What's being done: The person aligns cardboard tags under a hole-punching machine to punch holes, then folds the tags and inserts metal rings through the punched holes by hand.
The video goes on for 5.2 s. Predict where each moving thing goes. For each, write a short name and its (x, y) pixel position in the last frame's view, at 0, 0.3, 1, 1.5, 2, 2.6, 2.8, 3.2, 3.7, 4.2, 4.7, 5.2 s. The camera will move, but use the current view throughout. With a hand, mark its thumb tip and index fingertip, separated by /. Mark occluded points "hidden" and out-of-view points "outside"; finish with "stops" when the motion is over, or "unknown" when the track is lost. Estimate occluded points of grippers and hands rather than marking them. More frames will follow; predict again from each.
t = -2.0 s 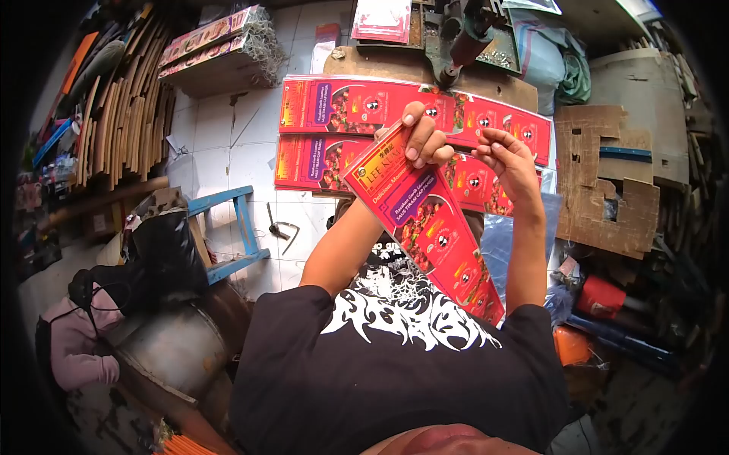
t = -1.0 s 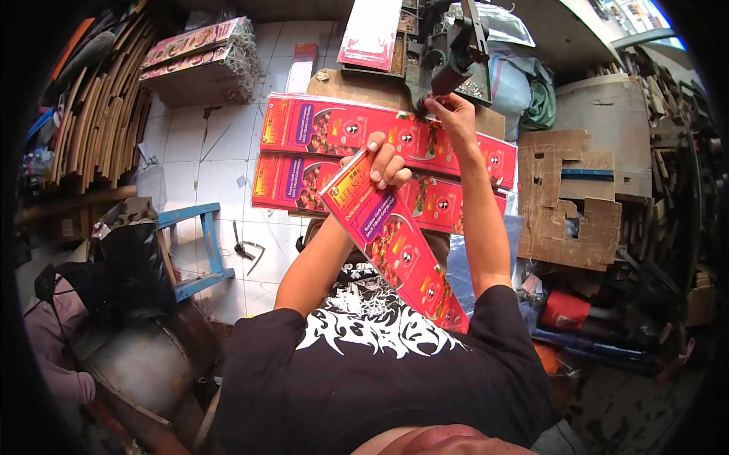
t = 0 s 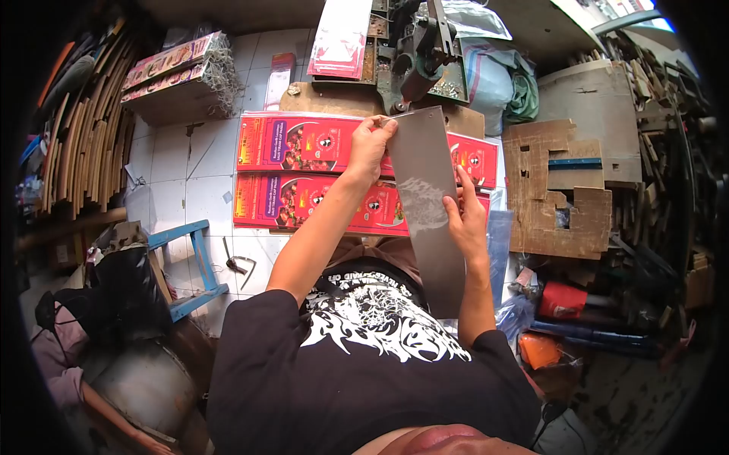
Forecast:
long red printed cardboard tag: (431, 205) (433, 197) (434, 189) (434, 188) (435, 191) (434, 197) stops
right hand: (446, 200)/(459, 169) (451, 177)/(460, 151) (449, 165)/(456, 142) stops

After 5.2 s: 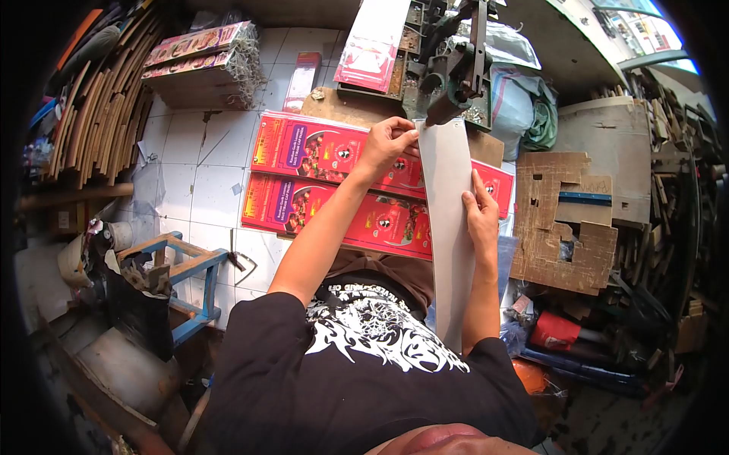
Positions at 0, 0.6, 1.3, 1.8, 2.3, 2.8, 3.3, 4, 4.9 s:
long red printed cardboard tag: (450, 224) (450, 224) (451, 225) (450, 229) (419, 243) (399, 254) (426, 256) (407, 270) (386, 162)
left hand: (416, 131)/(415, 131) (416, 132)/(415, 131) (416, 131)/(415, 132) (418, 136)/(416, 135) (407, 154)/(424, 161) (406, 162)/(411, 174) (344, 179)/(379, 172) (308, 211)/(313, 209) (252, 154)/(257, 152)
right hand: (466, 193)/(474, 171) (466, 192)/(474, 171) (467, 193)/(474, 171) (471, 200)/(479, 178) (429, 271)/(432, 244) (445, 271)/(437, 265) (457, 276)/(451, 275) (447, 276)/(445, 266) (493, 193)/(515, 187)

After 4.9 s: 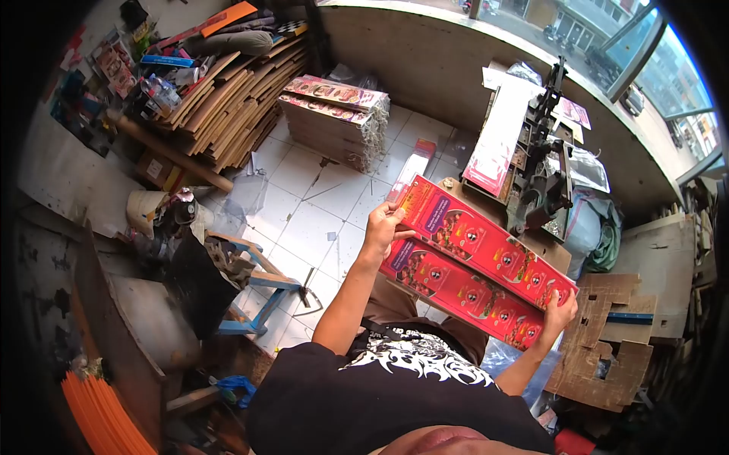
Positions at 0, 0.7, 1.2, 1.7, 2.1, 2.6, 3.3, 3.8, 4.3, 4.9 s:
long red printed cardboard tag: (490, 248) (488, 250) (504, 260) (496, 255) (488, 253) (488, 253) (487, 254) (495, 258) (497, 259) (502, 265)
stack of red cardboard tags: (487, 251) (487, 251) (487, 251) (487, 251) (487, 251) (487, 251) (491, 255) (503, 253) (504, 255) (513, 261)
left hand: (403, 208)/(405, 208) (407, 219)/(407, 218) (413, 211)/(416, 206) (392, 212)/(400, 204) (387, 220)/(379, 202) (405, 231)/(391, 205) (404, 199)/(405, 203) (406, 209)/(409, 198) (417, 199)/(417, 190) (416, 191)/(415, 186)
right hand: (556, 291)/(573, 289) (558, 296)/(578, 297) (586, 316)/(590, 318) (586, 313)/(589, 310) (566, 303)/(578, 304) (538, 310)/(571, 303) (566, 298)/(562, 295) (573, 312)/(581, 304) (588, 310)/(584, 300) (586, 302)/(587, 299)

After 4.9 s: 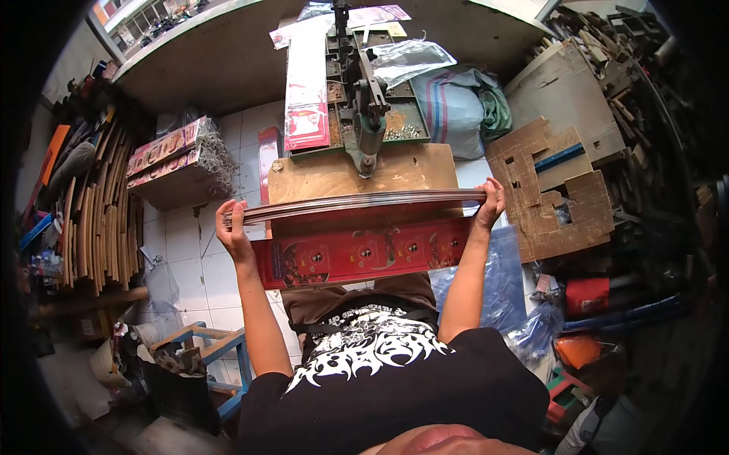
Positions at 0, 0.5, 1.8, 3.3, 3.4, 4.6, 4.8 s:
long red printed cardboard tag: (364, 210) (370, 219) (375, 213) (372, 207) (372, 208) (337, 220) (338, 219)
stack of red cardboard tags: (364, 204) (377, 207) (390, 203) (385, 196) (385, 198) (307, 223) (309, 222)
left hand: (236, 206)/(235, 200) (236, 217)/(233, 208) (237, 212)/(238, 203) (218, 207)/(242, 211) (218, 208)/(243, 211) (227, 249)/(226, 210) (237, 252)/(228, 209)
right hand: (489, 182)/(488, 178) (491, 193)/(489, 188) (489, 190)/(487, 184) (503, 184)/(483, 189) stops

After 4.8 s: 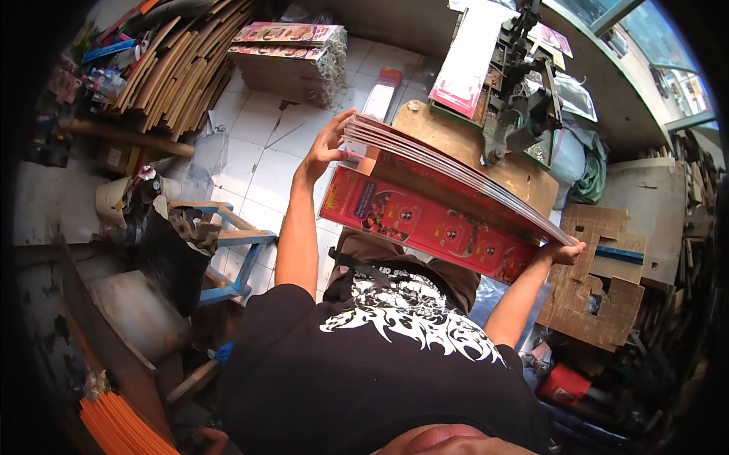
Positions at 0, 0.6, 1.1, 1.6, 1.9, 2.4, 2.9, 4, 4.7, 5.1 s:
long red printed cardboard tag: (453, 187) (460, 184) (463, 183) (473, 187) (484, 178) (467, 188) (470, 181) (474, 183) (487, 194) (487, 192)
stack of red cardboard tags: (458, 175) (462, 175) (466, 176) (476, 180) (486, 173) (467, 188) (470, 181) (474, 183) (487, 194) (487, 192)
left hand: (343, 158)/(357, 114) (356, 146)/(359, 117) (358, 140)/(362, 123) (358, 140)/(362, 122) (359, 112)/(363, 104) (372, 131)/(369, 137) (381, 124)/(377, 128) (363, 134)/(361, 151) (364, 132)/(350, 149) (364, 129)/(353, 146)
right hand: (587, 246)/(571, 238) (587, 247)/(570, 237) (586, 250)/(572, 237) (552, 244)/(561, 234) (576, 237)/(576, 227) (557, 236)/(550, 233) (556, 230)/(552, 228) (552, 246)/(555, 239) stops

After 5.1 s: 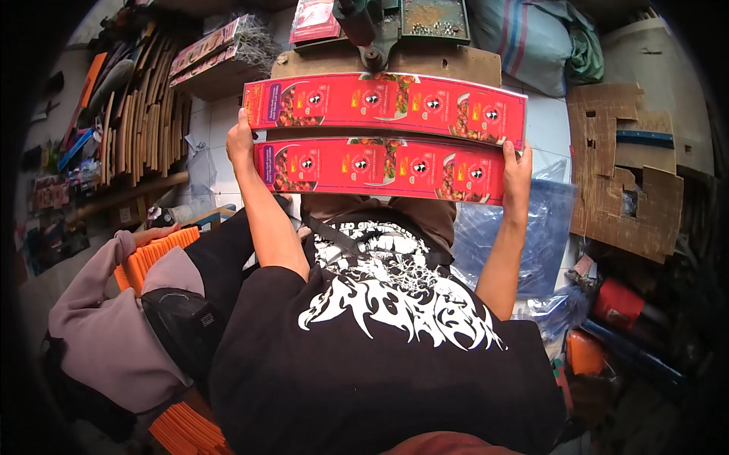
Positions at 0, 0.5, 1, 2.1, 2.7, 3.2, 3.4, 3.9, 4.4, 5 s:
long red printed cardboard tag: (385, 102) (386, 103) (387, 103) (364, 103) stops
stack of red cardboard tags: (385, 102) (386, 103) (387, 103) (364, 103) stops
stack of red cardboard tags: (378, 166) (378, 166) (382, 162) (373, 160) (366, 160) (356, 160) stops
left hand: (241, 109)/(252, 124) (241, 106)/(252, 121) (242, 107)/(255, 119) (245, 107)/(247, 112) (243, 109)/(246, 113) (288, 74)/(285, 68) (293, 76)/(291, 71) stops
right hand: (512, 140)/(518, 131) (511, 142)/(507, 140) (509, 142)/(507, 139) (522, 152)/(524, 147) (516, 146)/(521, 140) (449, 33)/(452, 26) (433, 16)/(430, 12) (438, 23)/(432, 18) (441, 25)/(462, 17) (428, 10)/(442, 11)

